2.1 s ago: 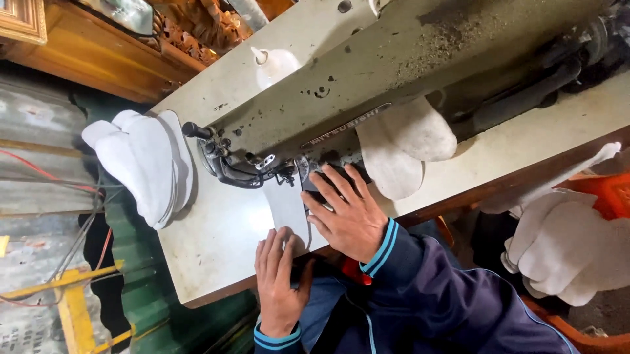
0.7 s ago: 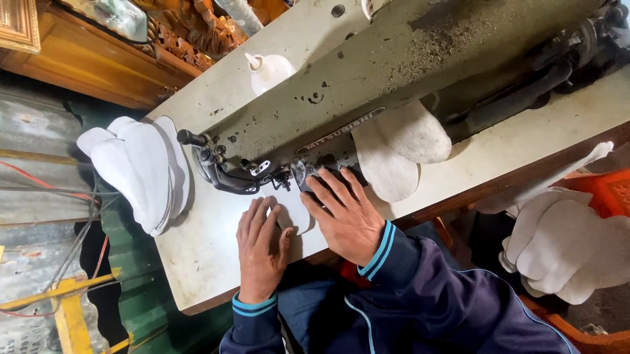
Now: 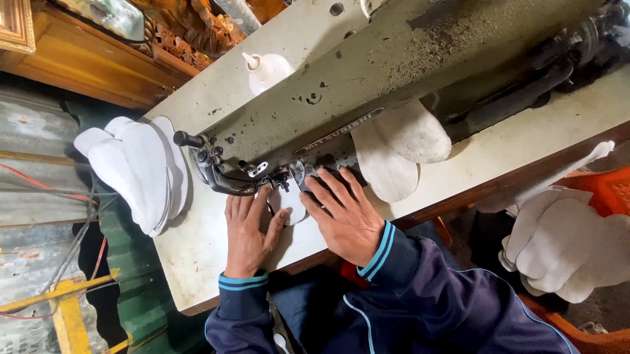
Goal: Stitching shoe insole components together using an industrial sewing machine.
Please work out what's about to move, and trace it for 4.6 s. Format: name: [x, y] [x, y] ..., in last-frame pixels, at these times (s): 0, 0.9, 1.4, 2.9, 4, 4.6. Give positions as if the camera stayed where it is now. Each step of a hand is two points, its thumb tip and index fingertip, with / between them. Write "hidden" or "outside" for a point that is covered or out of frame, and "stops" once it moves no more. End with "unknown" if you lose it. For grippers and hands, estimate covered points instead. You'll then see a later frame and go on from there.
white fabric insole: [286, 200] [288, 191] [285, 186] [272, 197] [299, 221] [296, 215]
left hand: [286, 212]/[270, 187] [270, 194]/[265, 181] [264, 186]/[260, 176] [281, 227]/[267, 209] [332, 276]/[307, 236] [323, 269]/[304, 235]

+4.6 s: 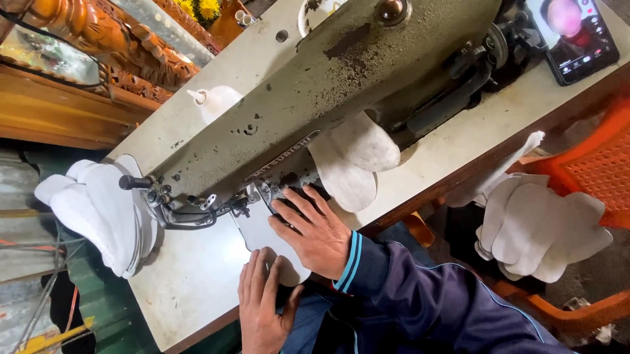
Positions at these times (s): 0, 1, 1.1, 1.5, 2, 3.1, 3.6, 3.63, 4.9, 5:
white fabric insole: [268, 239] [266, 231] [267, 232] [265, 232] [267, 224] [264, 216] [262, 216] [262, 216] [255, 201] [254, 200]
left hand: [302, 288]/[278, 258] [273, 265]/[255, 240] [271, 264]/[254, 239] [265, 256]/[248, 230] [263, 251]/[244, 225] [253, 240]/[236, 219] [247, 232]/[237, 219] [247, 231]/[237, 218] [238, 221]/[238, 222] [238, 220]/[237, 221]
right hand: [292, 228]/[272, 220] [292, 230]/[273, 221] [288, 231]/[272, 221] [290, 231]/[271, 221] [288, 230]/[272, 216] [286, 232]/[274, 214] [284, 237]/[272, 219] [283, 236]/[272, 219] [393, 278]/[410, 290] [435, 247]/[445, 260]

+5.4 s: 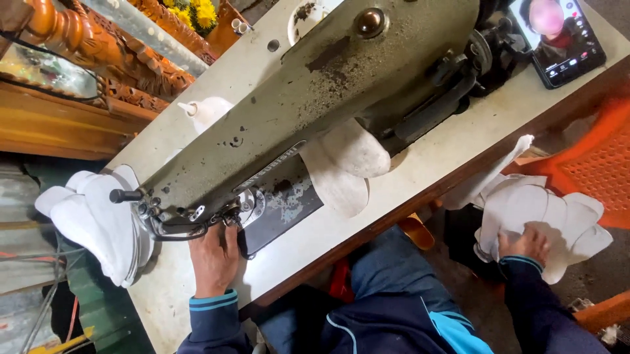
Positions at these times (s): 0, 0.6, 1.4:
white insole cutout: [518, 216] [513, 211] [532, 211]
left hand: [231, 227]/[230, 227] [222, 228]/[215, 224] [198, 220]/[188, 208]
right hand: [502, 234]/[529, 225] [501, 230]/[545, 229] [515, 232]/[540, 239]

